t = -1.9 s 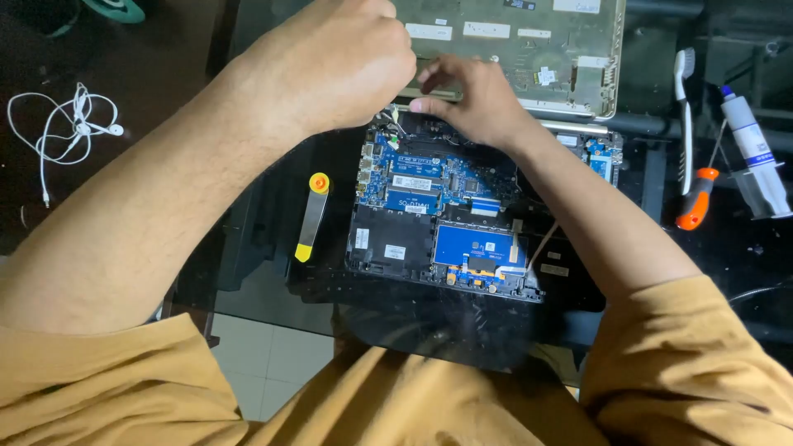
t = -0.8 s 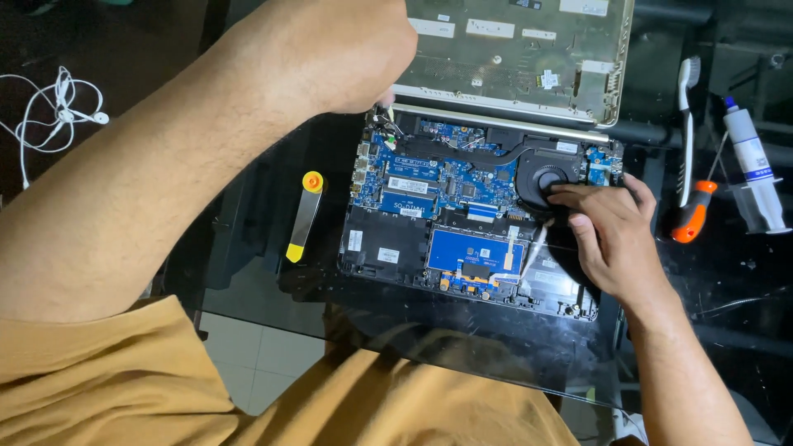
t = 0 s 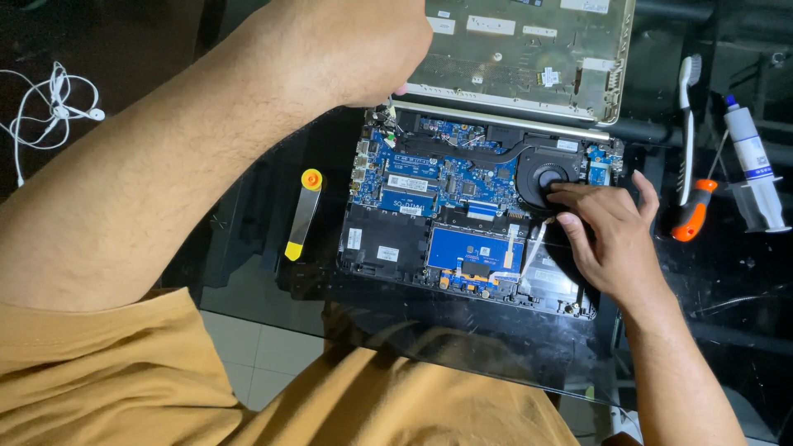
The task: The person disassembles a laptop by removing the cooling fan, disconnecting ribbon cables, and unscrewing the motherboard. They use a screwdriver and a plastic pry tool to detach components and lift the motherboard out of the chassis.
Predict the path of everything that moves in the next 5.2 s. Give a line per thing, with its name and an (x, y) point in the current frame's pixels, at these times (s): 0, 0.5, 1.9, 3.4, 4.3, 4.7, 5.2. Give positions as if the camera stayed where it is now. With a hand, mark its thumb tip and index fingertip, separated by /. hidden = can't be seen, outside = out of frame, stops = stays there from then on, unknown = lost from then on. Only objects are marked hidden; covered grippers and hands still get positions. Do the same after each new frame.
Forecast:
thin screwdriver with blue cap: (389, 107) (394, 108) (392, 108) (387, 114) (424, 207) (437, 208) (443, 215)
left hand: (361, 68)/(372, 71) (363, 69)/(374, 72) (367, 58)/(377, 63) (348, 65)/(348, 66) (406, 207)/(406, 210) (420, 204)/(418, 210) (430, 211)/(430, 217)
right hand: (563, 216)/(553, 201) (559, 217)/(555, 202) (558, 217)/(554, 204) (550, 223)/(557, 199) (533, 205)/(533, 182) (550, 194)/(551, 189) (511, 216)/(500, 217)

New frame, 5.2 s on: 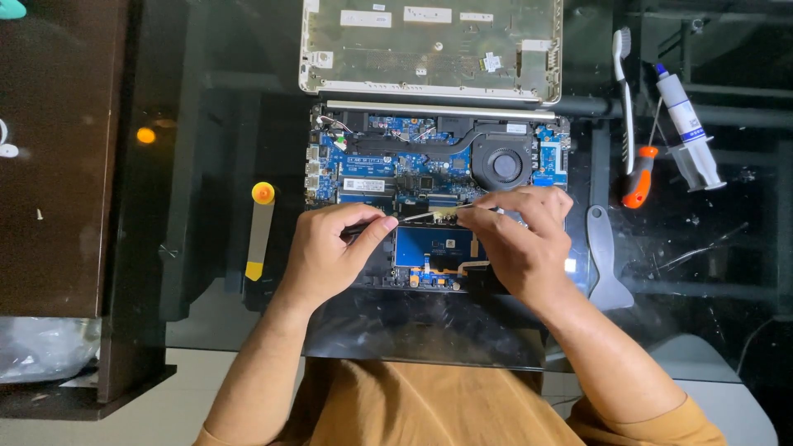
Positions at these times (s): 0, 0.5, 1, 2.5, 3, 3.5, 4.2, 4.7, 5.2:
thin screwdriver with blue cap: (404, 219) (406, 223) (408, 231) (284, 165) (288, 159) (295, 178) stops
black cooling fan: (503, 164) (503, 164) (503, 164) (503, 164) (503, 164) (504, 164) (504, 164) (519, 162) (559, 79)
left hand: (390, 218)/(391, 222) (394, 220)/(393, 225) (395, 225)/(391, 247) (288, 187)/(280, 177) (316, 177)/(302, 165) (472, 216)/(468, 160) (474, 219)/(468, 161) (481, 231)/(483, 165) (476, 219)/(481, 204)
right hand: (470, 212)/(459, 215) (465, 213)/(456, 217) (461, 225)/(456, 223) (542, 182)/(543, 165) (533, 197)/(536, 162) (551, 190)/(555, 154) (525, 192)/(570, 183) (544, 180)/(583, 170) (590, 103)/(597, 72)

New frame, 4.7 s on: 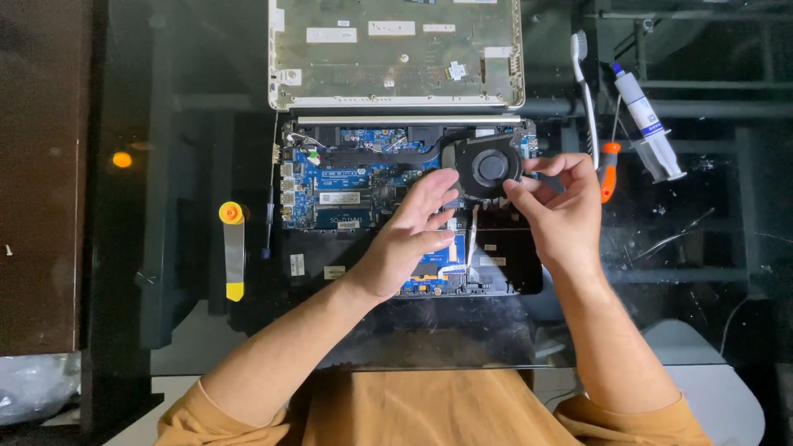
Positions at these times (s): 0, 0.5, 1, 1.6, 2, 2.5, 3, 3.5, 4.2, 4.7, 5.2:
black cooling fan: (489, 166) (519, 85) (472, 24) (461, 30) (456, 33) stops
left hand: (453, 237)/(453, 172) (448, 225)/(452, 210) (446, 230)/(447, 213) (446, 228)/(447, 212) (352, 152)/(347, 137) (249, 151)/(252, 129) (349, 167)/(349, 161) (351, 168)/(346, 157) (349, 168)/(345, 157) (309, 135)/(298, 130) (286, 119)/(277, 119)
right hand: (513, 182)/(550, 170) (549, 107)/(553, 77) (488, 36)/(500, 18) (483, 38)/(496, 22) (468, 125)/(463, 108) (500, 150)/(507, 124) (487, 146)/(492, 131) (490, 142)/(496, 125) (486, 144)/(489, 127) (432, 162)/(431, 153) (434, 165)/(420, 150)

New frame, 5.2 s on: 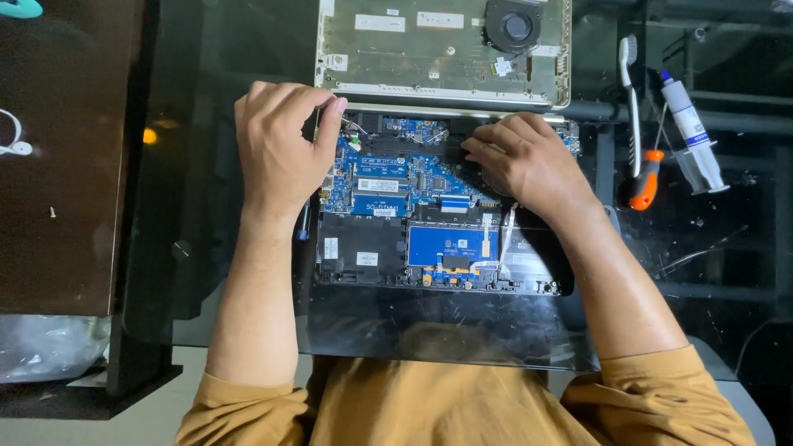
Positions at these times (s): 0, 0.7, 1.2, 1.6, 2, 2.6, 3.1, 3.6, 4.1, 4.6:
heatsink with copper heat pipe: (442, 150) (441, 148) (439, 143) (445, 153) (503, 61) (448, 21) (434, 27) (430, 34) (441, 35) (441, 35)
left hand: (343, 99)/(333, 98) (374, 139)/(368, 131) (385, 148)/(376, 136) (380, 131)/(365, 128) (337, 99)/(332, 105) (336, 98)/(334, 102) (338, 97)/(333, 96) (343, 100)/(339, 99) (347, 108)/(333, 89) (351, 132)/(345, 117)
right hand: (476, 157)/(465, 141) (466, 155)/(474, 140) (481, 143)/(475, 138) (484, 150)/(484, 156) (542, 87)/(538, 74) (465, 33)/(466, 18) (451, 33)/(444, 8) (447, 40)/(457, 14) (487, 148)/(502, 109) (470, 153)/(484, 113)

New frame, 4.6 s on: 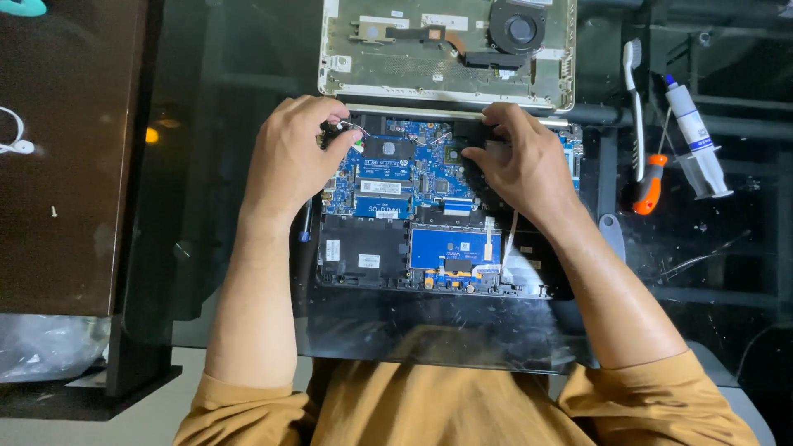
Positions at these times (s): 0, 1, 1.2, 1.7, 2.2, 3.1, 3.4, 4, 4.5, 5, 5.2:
wired pair of black speakers: (421, 128) (421, 128) (421, 129) (422, 130) (412, 130) (378, 128) (377, 128) (421, 131) (436, 128) stops
left hand: (355, 134)/(349, 119) (361, 133)/(363, 125) (361, 133)/(365, 128) (361, 131)/(369, 127) (355, 141)/(362, 129) (328, 127)/(338, 124) (357, 149)/(357, 98) (366, 135)/(374, 112) (392, 134)/(398, 108) stops
right hand: (473, 156)/(488, 115) (475, 141)/(485, 119) (473, 144)/(487, 122) (474, 142)/(488, 121) (440, 151)/(439, 126) (389, 129)/(391, 135) (395, 121)/(397, 128) (462, 158)/(463, 119) (463, 152)/(466, 121) (477, 147)/(474, 136) (495, 149)/(488, 136)

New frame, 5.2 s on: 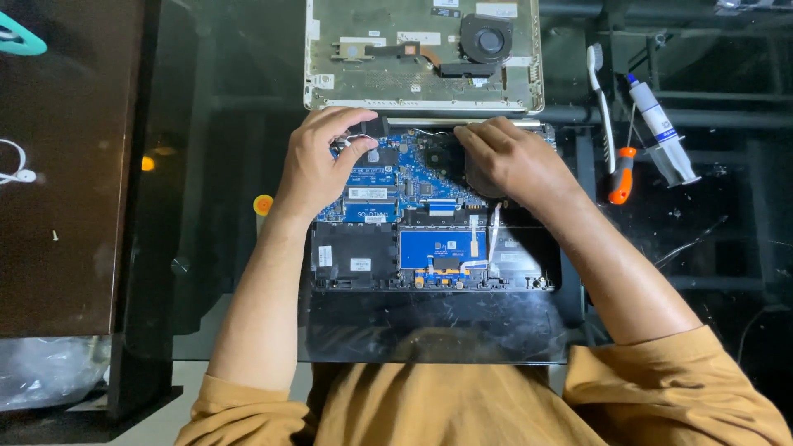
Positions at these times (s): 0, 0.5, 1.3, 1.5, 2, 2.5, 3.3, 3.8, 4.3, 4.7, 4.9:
thin screwdriver with blue cap: (292, 229) (292, 229) (292, 229) (292, 229) (292, 229) (303, 189) (264, 191) (327, 171) (296, 145) (290, 149) (310, 156)
wired pair of black speakers: (419, 130) (416, 82) stops
left hand: (371, 139)/(374, 115) (376, 87)/(377, 70) (368, 74)/(372, 75) (366, 76)/(367, 74) (314, 230)/(301, 212) (308, 224)/(293, 203) (227, 215)/(219, 199) (268, 147)/(275, 151) (246, 123)/(250, 127) (239, 130)/(247, 138) (275, 146)/(281, 143)
right hand: (473, 151)/(465, 140) (480, 98)/(463, 79) (471, 76)/(462, 73) (472, 77)/(469, 67) (570, 197)/(573, 209) (561, 192)/(575, 197) (573, 187)/(581, 196) (567, 187)/(567, 175) (542, 200)/(541, 188) stops

